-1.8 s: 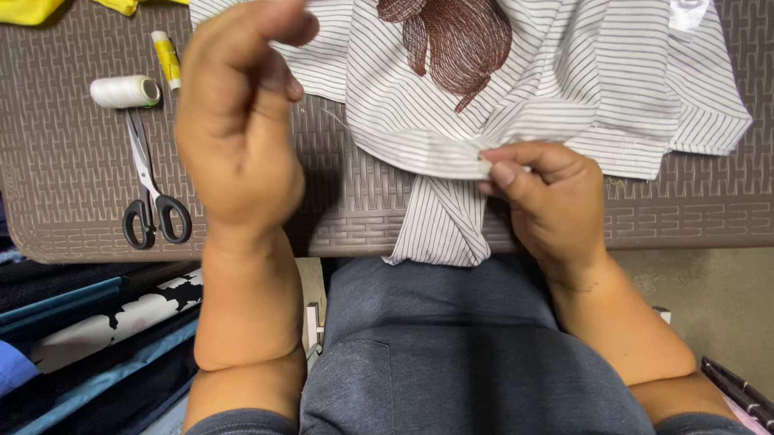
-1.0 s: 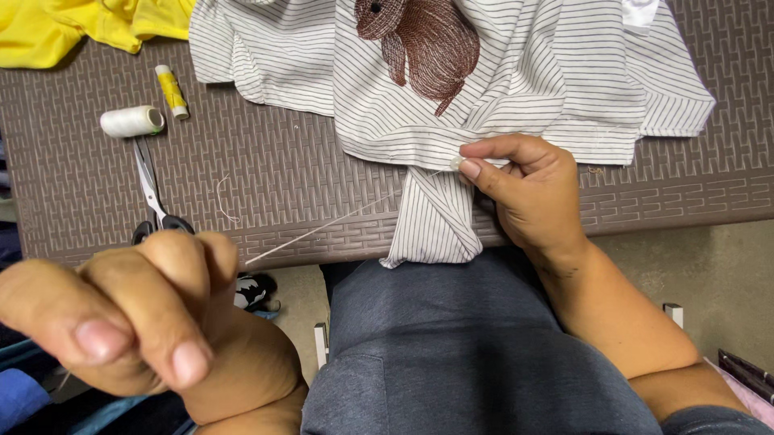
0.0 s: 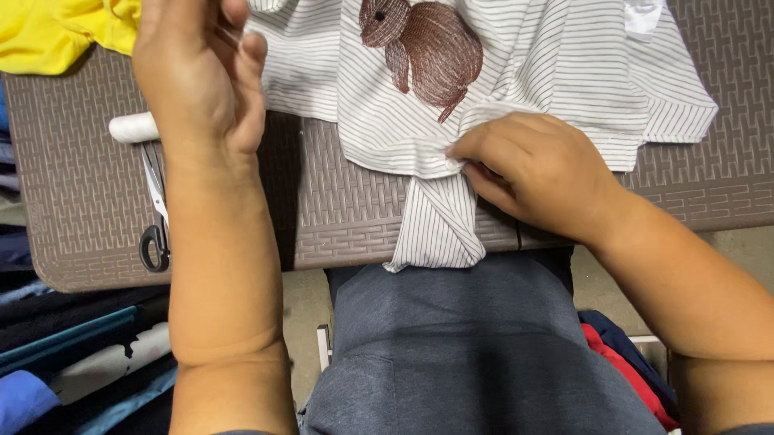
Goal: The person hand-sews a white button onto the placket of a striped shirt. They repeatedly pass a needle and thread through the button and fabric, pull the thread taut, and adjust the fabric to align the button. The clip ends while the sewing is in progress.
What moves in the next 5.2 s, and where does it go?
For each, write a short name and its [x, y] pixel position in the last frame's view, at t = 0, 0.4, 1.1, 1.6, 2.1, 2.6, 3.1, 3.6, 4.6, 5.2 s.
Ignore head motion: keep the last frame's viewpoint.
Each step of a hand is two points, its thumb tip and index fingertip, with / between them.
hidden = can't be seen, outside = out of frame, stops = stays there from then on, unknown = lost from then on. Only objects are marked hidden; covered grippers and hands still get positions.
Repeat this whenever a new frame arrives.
needle with white thread: hidden hidden [442, 130] [435, 167] [401, 199] [406, 172] [433, 246] [445, 136] [443, 160] [416, 119]
left hand: outside [335, 95]/[312, 65] [427, 155]/[430, 133] [432, 191]/[426, 180] [403, 217]/[385, 203] [399, 193]/[408, 186] [415, 331]/[427, 266] [416, 156]/[431, 137] [434, 169]/[436, 153] [410, 123]/[402, 117]
right hand: [463, 174]/[458, 155] [463, 144]/[461, 138] [460, 128]/[455, 144] [461, 128]/[455, 139] [458, 129]/[450, 139] [457, 135]/[450, 136] [463, 154]/[454, 142] [462, 156]/[452, 144] [457, 164]/[454, 151] [455, 165]/[453, 152]

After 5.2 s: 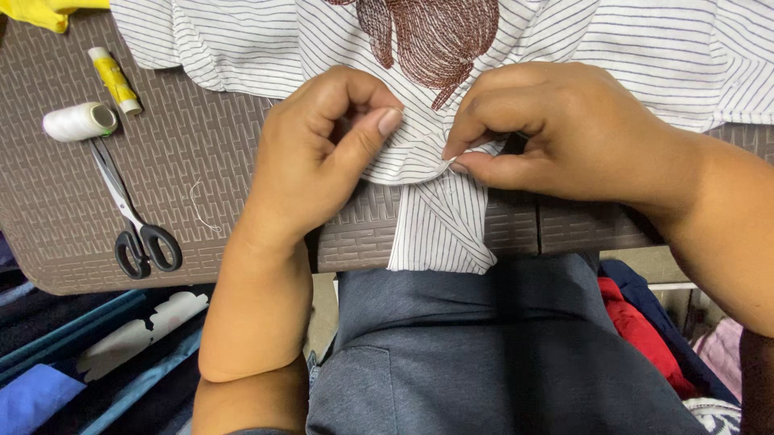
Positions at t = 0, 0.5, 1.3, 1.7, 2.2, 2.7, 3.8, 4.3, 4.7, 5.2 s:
striped shirt with rabbit embroidery: [472, 75] [470, 76] [464, 73] [464, 71] [463, 72] [464, 73] [464, 73] [459, 68] [445, 70] [456, 72]
needle with white thread: [405, 111] [333, 63] [441, 157] [403, 122] [382, 104] [447, 143] [442, 192] [401, 112] [431, 152] [407, 113]
left hand: [396, 118]/[387, 108] [320, 71]/[312, 67] [433, 171]/[427, 151] [395, 127]/[387, 111] [378, 108]/[365, 92] [443, 160]/[428, 152] [442, 203]/[426, 191] [381, 136]/[388, 115] [419, 169]/[418, 146] [390, 118]/[388, 110]
right hand: [457, 169]/[454, 152] [464, 167]/[457, 149] [461, 168]/[454, 149] [459, 165]/[452, 147] [458, 162]/[455, 144] [458, 143]/[464, 126] [460, 141]/[462, 128] [459, 152]/[455, 134] [458, 157]/[452, 139] [455, 159]/[453, 142]

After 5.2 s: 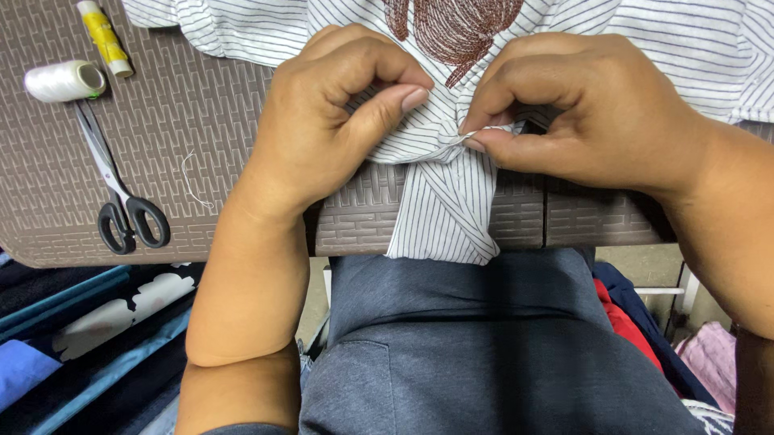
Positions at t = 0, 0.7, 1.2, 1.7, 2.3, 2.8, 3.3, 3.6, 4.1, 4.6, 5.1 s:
striped shirt with rabbit embroidery: [481, 54] [481, 56] [482, 58] [492, 65] [524, 52] [527, 42] [551, 17] [542, 28] [564, 30] [558, 26] [547, 34]
needle with white thread: [432, 93] [394, 45] [323, 15] [388, 261] [393, 286] [350, 336] outside outside [160, 232] [344, 119] [533, 163]
small white button: hidden hidden hidden [463, 172] [507, 172] [539, 145] [574, 116] [597, 97] [573, 113] [567, 130] [542, 145]
left hand: [414, 97]/[411, 89] [380, 48]/[375, 40] [310, 22]/[301, 22] [366, 264]/[369, 252] [373, 295]/[375, 286] [321, 350]/[325, 336] outside outside outside [323, 146]/[317, 127] [533, 164]/[525, 164]
right hand: [478, 145]/[476, 126] [476, 148]/[472, 129] [472, 170]/[470, 157] [494, 235]/[496, 168] [502, 196]/[505, 149] [521, 167]/[522, 136] [600, 115]/[616, 74] [592, 113]/[611, 77] [608, 146]/[612, 92] [571, 152]/[587, 116] [544, 167]/[561, 136]

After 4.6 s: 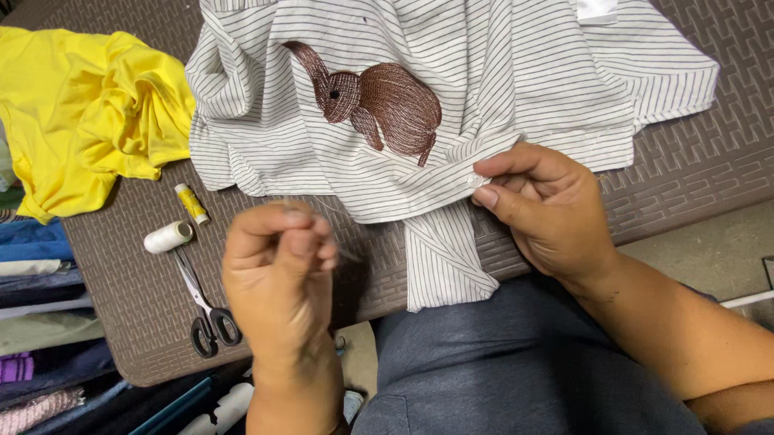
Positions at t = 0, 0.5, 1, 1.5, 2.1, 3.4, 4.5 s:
striped shirt with rabbit embroidery: [445, 123] [445, 127] [445, 126] [445, 127] [444, 125] [422, 138] [398, 150]
needle with white thread: [308, 217] [431, 213] [456, 213] [464, 215] [473, 198] [435, 209] [180, 279]
small white button: [478, 182] [471, 196] [472, 195] [472, 198] [475, 193] hidden [445, 250]
left hand: [299, 235]/[294, 226] [436, 213]/[422, 215] [463, 215]/[442, 215] [470, 217]/[453, 216] [473, 207]/[454, 193] [434, 222]/[436, 211] [177, 283]/[176, 286]
right hand: [487, 196]/[484, 171] [479, 210]/[479, 187] [479, 210]/[480, 184] [478, 210]/[478, 186] [480, 212]/[476, 179] [459, 212]/[453, 199] [447, 258]/[449, 251]

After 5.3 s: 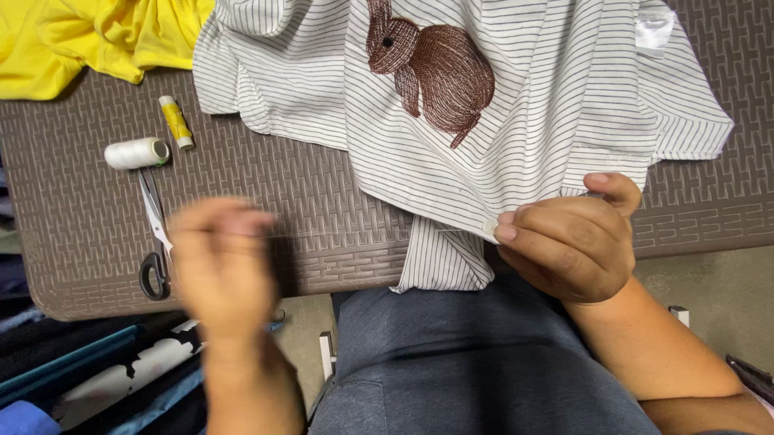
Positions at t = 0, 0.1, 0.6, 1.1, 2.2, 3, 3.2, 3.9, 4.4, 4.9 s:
striped shirt with rabbit embroidery: [480, 109] [474, 109] [468, 112] stops
needle with white thread: [269, 222] [399, 251] [455, 249] [460, 250] [463, 245] [465, 247] [465, 247] [461, 249] [461, 247] [465, 243]
small white button: [491, 226] [482, 228] [472, 238] [473, 238] [474, 230] [472, 235] [472, 234] [472, 241] [470, 236] [473, 232]
left hand: [246, 229]/[247, 221] [370, 257]/[375, 246] [448, 250]/[444, 242] [455, 254]/[452, 247] [457, 252]/[457, 244] [458, 253]/[458, 247] [460, 251]/[459, 245] [456, 252]/[460, 243] [456, 250]/[460, 239] [457, 254]/[454, 240]
right hand: [492, 226]/[507, 232] [487, 230]/[500, 234] [476, 243]/[487, 241] [476, 249]/[484, 244] [472, 241]/[488, 238] [477, 242]/[481, 243] [476, 243]/[485, 243] [475, 245]/[484, 246] [475, 247]/[479, 246] [474, 242]/[486, 239]

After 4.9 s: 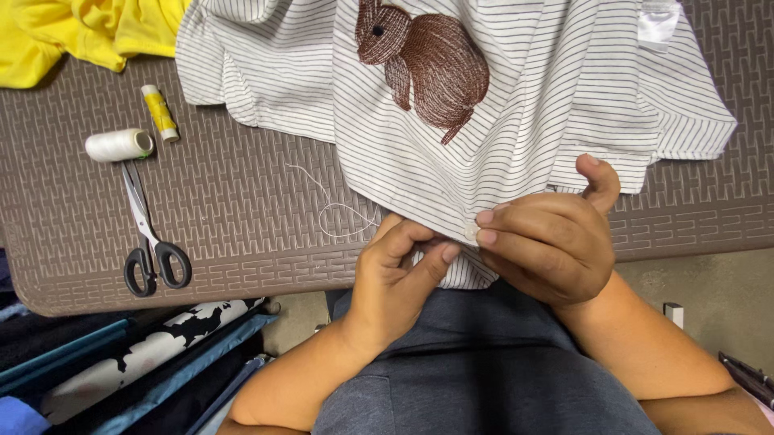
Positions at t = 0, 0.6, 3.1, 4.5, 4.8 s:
striped shirt with rabbit embroidery: [472, 105] [474, 105] [469, 110] [492, 117] [492, 117]
needle with white thread: [462, 239] [462, 223] hidden [491, 225] [484, 234]
small white button: [472, 230] [464, 235] [470, 231] [494, 225] [492, 225]
left hand: [454, 251]/[451, 237] [432, 251]/[415, 231] [148, 2]/[162, 15] [473, 236]/[481, 220] [465, 246]/[476, 231]
right hand: [472, 240]/[484, 236] [469, 239]/[473, 240] [503, 250]/[509, 238] [497, 241]/[508, 218] [494, 240]/[507, 218]

